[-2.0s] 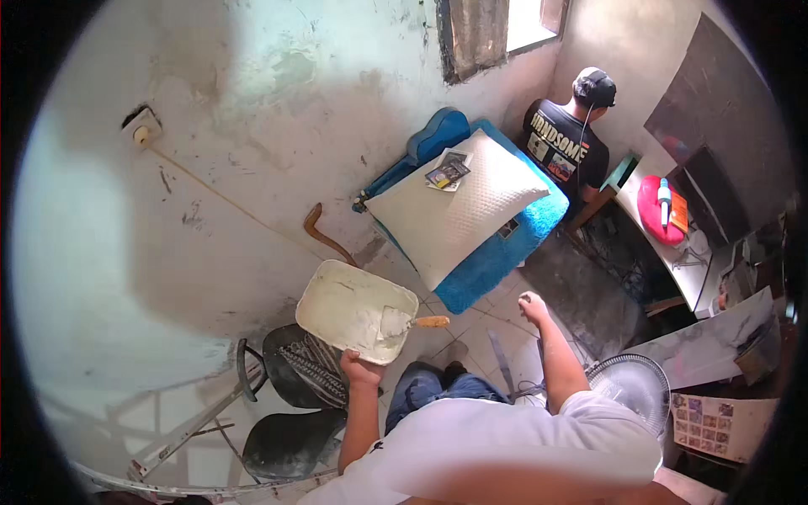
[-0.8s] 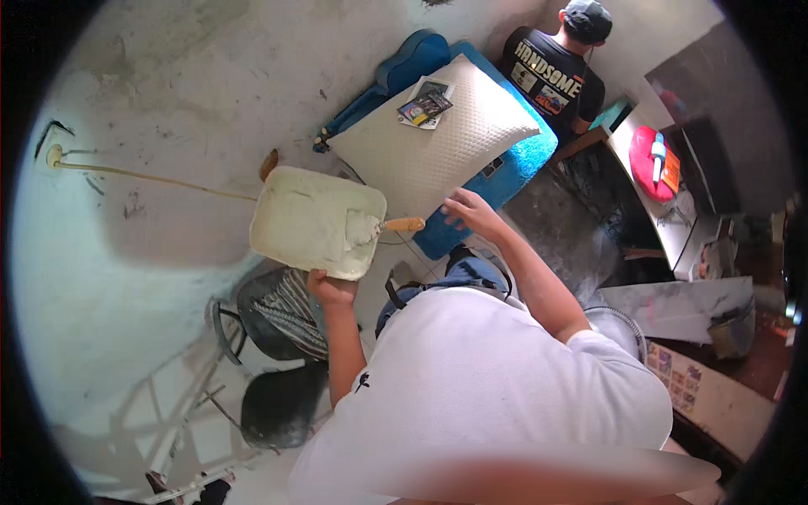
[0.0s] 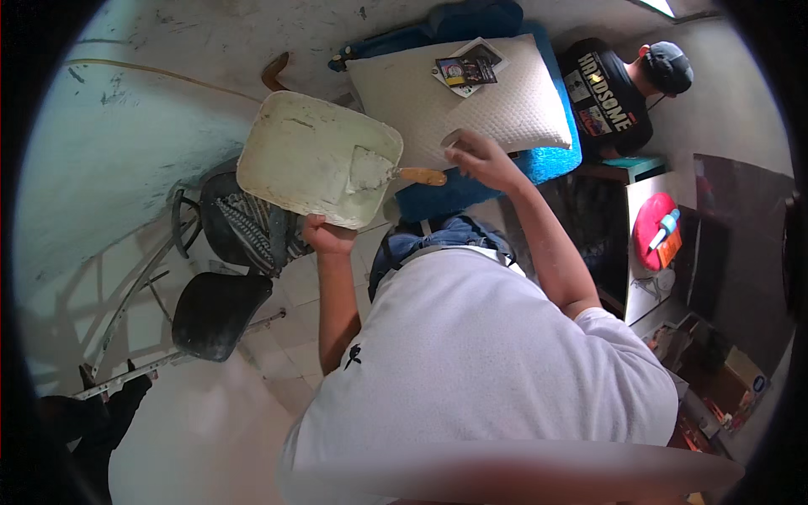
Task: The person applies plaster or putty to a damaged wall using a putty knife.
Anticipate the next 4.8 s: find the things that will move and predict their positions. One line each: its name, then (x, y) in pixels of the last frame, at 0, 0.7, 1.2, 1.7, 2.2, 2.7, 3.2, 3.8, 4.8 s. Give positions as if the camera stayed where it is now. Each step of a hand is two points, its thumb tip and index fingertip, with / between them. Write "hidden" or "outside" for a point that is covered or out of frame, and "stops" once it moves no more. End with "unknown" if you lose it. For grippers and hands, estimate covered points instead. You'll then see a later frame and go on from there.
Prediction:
plastic putty tray: (318, 159) (296, 162) (325, 146) (309, 181) (298, 211) (287, 202) (291, 199) (296, 199) (204, 90)
wooden-handled putty knife: (396, 173) (376, 153) (401, 129) (381, 154) (363, 169) (351, 160) (355, 159) (360, 159) (250, 87)
blue ukulele: (448, 25) (448, 25) (448, 25) (448, 25) (412, 42) (426, 33) (453, 31) (476, 82) (479, 137)
left hand: (321, 220)/(324, 174) (313, 221)/(306, 176) (355, 201)/(333, 154) (340, 228)/(318, 196) (345, 243)/(311, 219) (325, 237)/(300, 213) (329, 234)/(301, 207) (335, 237)/(304, 202) (198, 128)/(217, 100)
right hand: (451, 153)/(449, 152) (554, 138)/(562, 146) (544, 133)/(539, 127) (551, 61)/(555, 55) (399, 46)/(394, 46) (393, 51)/(385, 38) (408, 55)/(398, 41) (418, 90)/(418, 85) (433, 116)/(436, 87)

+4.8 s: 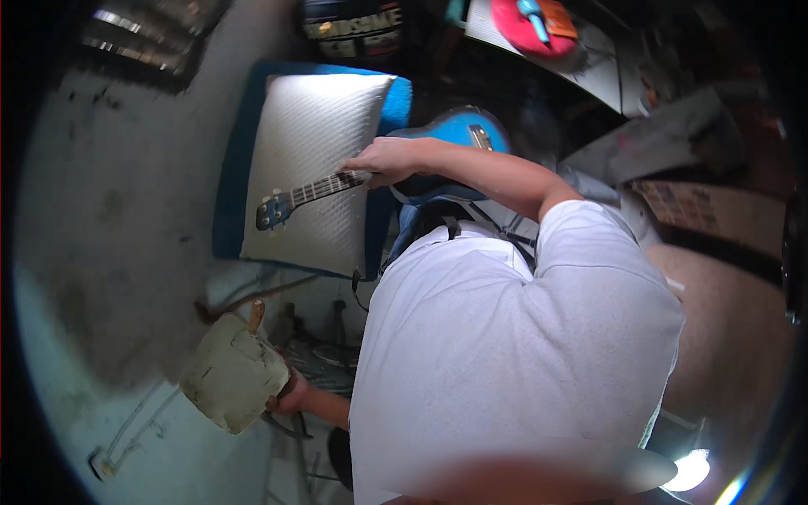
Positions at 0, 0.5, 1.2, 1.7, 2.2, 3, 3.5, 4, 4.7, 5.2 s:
plastic putty tray: (234, 374) (208, 337) (188, 379) (177, 355) (176, 322) (174, 380) (174, 375) (181, 375) (185, 384) (181, 359)
wooden-handled putty knife: (251, 332) (240, 310) (219, 353) (232, 349) (230, 316) (212, 339) (209, 330) (211, 331) (207, 336) (208, 315)
blue ukulele: (410, 164) (431, 263) (519, 166) (534, 109) (530, 100) (581, 142) (614, 175) stops
left hand: (268, 395)/(248, 364) (236, 376)/(222, 334) (229, 424)/(204, 377) (225, 430)/(202, 367) (215, 411)/(196, 338) (228, 444)/(195, 375) (214, 427)/(188, 367) (213, 416)/(196, 374) (212, 418)/(198, 380) (207, 397)/(195, 356)
right hand: (364, 187)/(336, 171) (404, 220)/(403, 179) (536, 109)/(552, 107) (549, 68)/(564, 71) (553, 69)/(567, 73) (456, 169)/(455, 163) (457, 186)/(457, 184) (418, 164)/(418, 159) (429, 160)/(428, 159) (464, 191)/(464, 188)

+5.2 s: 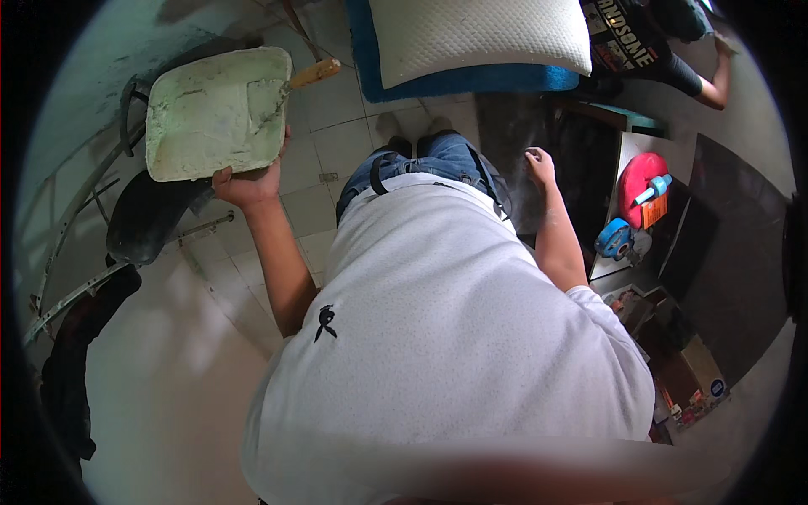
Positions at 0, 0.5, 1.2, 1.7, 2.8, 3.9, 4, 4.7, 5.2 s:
plastic putty tray: (217, 114) (301, 23) (298, 6) (251, 115) (265, 79) (278, 113) (280, 113) (287, 153) (236, 104)
wooden-handled putty knife: (288, 86) (407, 48) (403, 18) (342, 90) (349, 84) (376, 88) (379, 86) (359, 95) (308, 60)
blue fuzzy mat: (473, 81) (473, 81) (473, 81) outside outside outside outside outside outside
left hand: (228, 168)/(228, 117) (296, 96)/(307, 45) (304, 70)/(301, 30) (298, 166)/(268, 128) (302, 125)/(283, 95) (313, 167)/(294, 133) (318, 165)/(296, 133) (336, 196)/(309, 168) (266, 154)/(259, 116)
right hand: (525, 152)/(525, 150) (516, 82)/(513, 79) outside outside outside outside outside outside outside

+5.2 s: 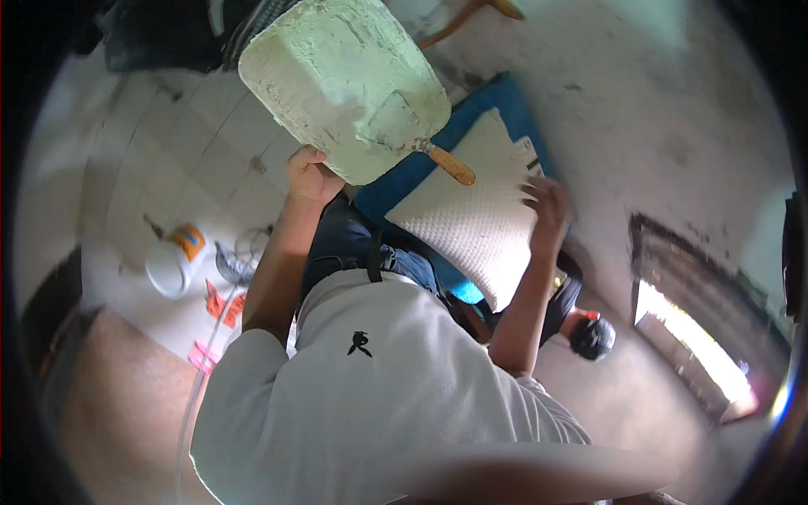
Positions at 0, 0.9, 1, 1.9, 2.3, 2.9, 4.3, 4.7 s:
plastic putty tray: (343, 86) (477, 87) (484, 97) (408, 66) (349, 57) (288, 69) (307, 54) (329, 70)
wooden-handled putty knife: (423, 145) (523, 201) (496, 215) (466, 182) (427, 175) (315, 185) (386, 182) (397, 204)
left hand: (312, 155)/(339, 115) (423, 126)/(462, 95) (428, 136)/(470, 105) (361, 118)/(404, 71) (301, 129)/(348, 73) (235, 165)/(279, 88) (260, 171)/(297, 102) (274, 170)/(317, 107)
right hand: (541, 189)/(538, 178) (520, 237)/(537, 212) (499, 251)/(511, 226) (485, 223)/(487, 193) (460, 217)/(455, 177) (372, 227)/(338, 187) (421, 230)/(417, 195) (424, 248)/(426, 223)

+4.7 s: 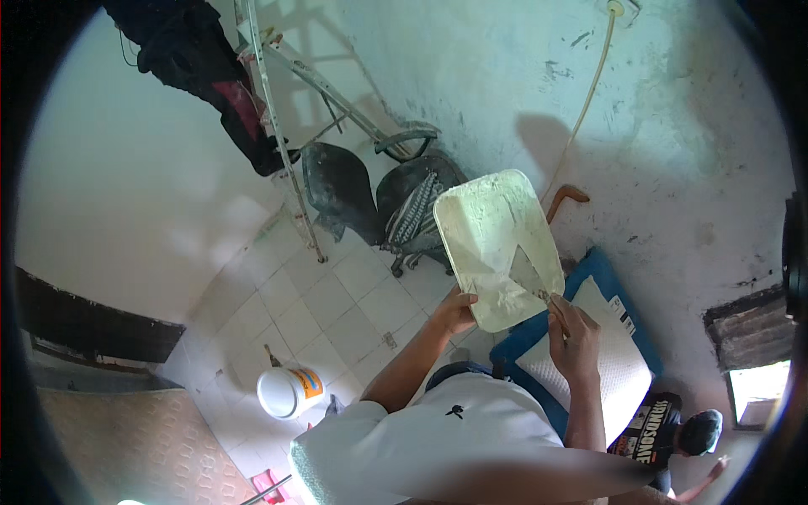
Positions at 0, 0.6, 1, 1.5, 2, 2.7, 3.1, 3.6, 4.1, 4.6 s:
plastic putty tray: (499, 250) (480, 243) (507, 238) (548, 256) (530, 258) (524, 260) (525, 254) (524, 253) (506, 246) (477, 236)
wooden-handled putty knife: (542, 293) (523, 293) (556, 308) (610, 307) (600, 307) (556, 328) (573, 323) (570, 334) (574, 335) (554, 299)
left hand: (472, 298)/(490, 273) (455, 289)/(468, 260) (471, 287)/(490, 261) (517, 304)/(538, 267) (513, 306)/(525, 263) (499, 307)/(517, 272) (495, 300)/(516, 271) (492, 293)/(519, 266) (481, 285)/(509, 257) (461, 285)/(480, 254)
right hand: (554, 314)/(554, 297) (538, 317)/(540, 300) (559, 335)/(561, 318) (614, 332)/(619, 317) (608, 327)/(610, 313) (569, 347)/(568, 334) (582, 351)/(584, 333) (586, 358)/(581, 341) (593, 354)/(582, 342) (567, 317)/(560, 300)

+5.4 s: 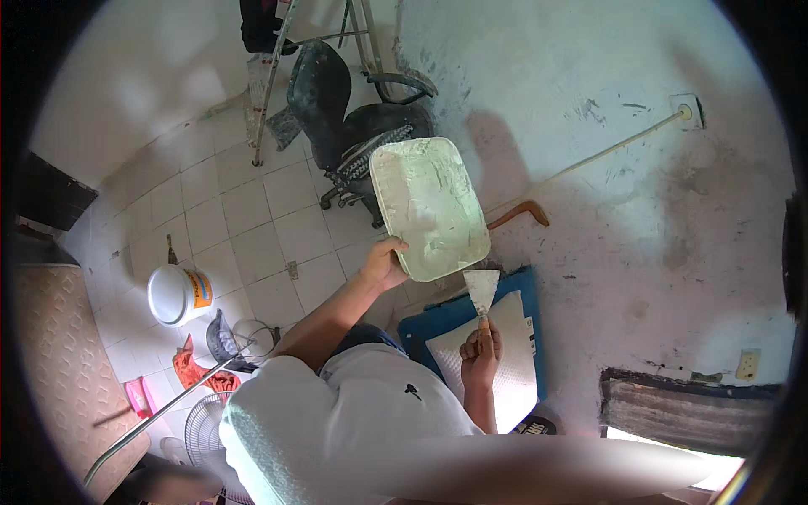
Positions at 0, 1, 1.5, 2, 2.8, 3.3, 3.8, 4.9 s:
plastic putty tray: (428, 208) (443, 214) (443, 216) (444, 224) (456, 222) (451, 194) (445, 184) (450, 248)
wooden-handled putty knife: (482, 312) (485, 306) (473, 309) (472, 317) (471, 317) (499, 303) (475, 308) (463, 314)
left hand: (404, 245)/(426, 226) (423, 251)/(444, 234) (420, 250)/(442, 231) (421, 260)/(442, 241) (425, 253)/(446, 235) (417, 231)/(444, 206) (409, 216)/(432, 193) (440, 271)/(443, 245)
right hand: (488, 330)/(484, 318) (486, 321)/(482, 312) (472, 321)/(467, 313) (471, 327)/(465, 319) (469, 326)/(462, 321) (489, 320)/(492, 309) (482, 330)/(480, 311) (475, 330)/(472, 312)

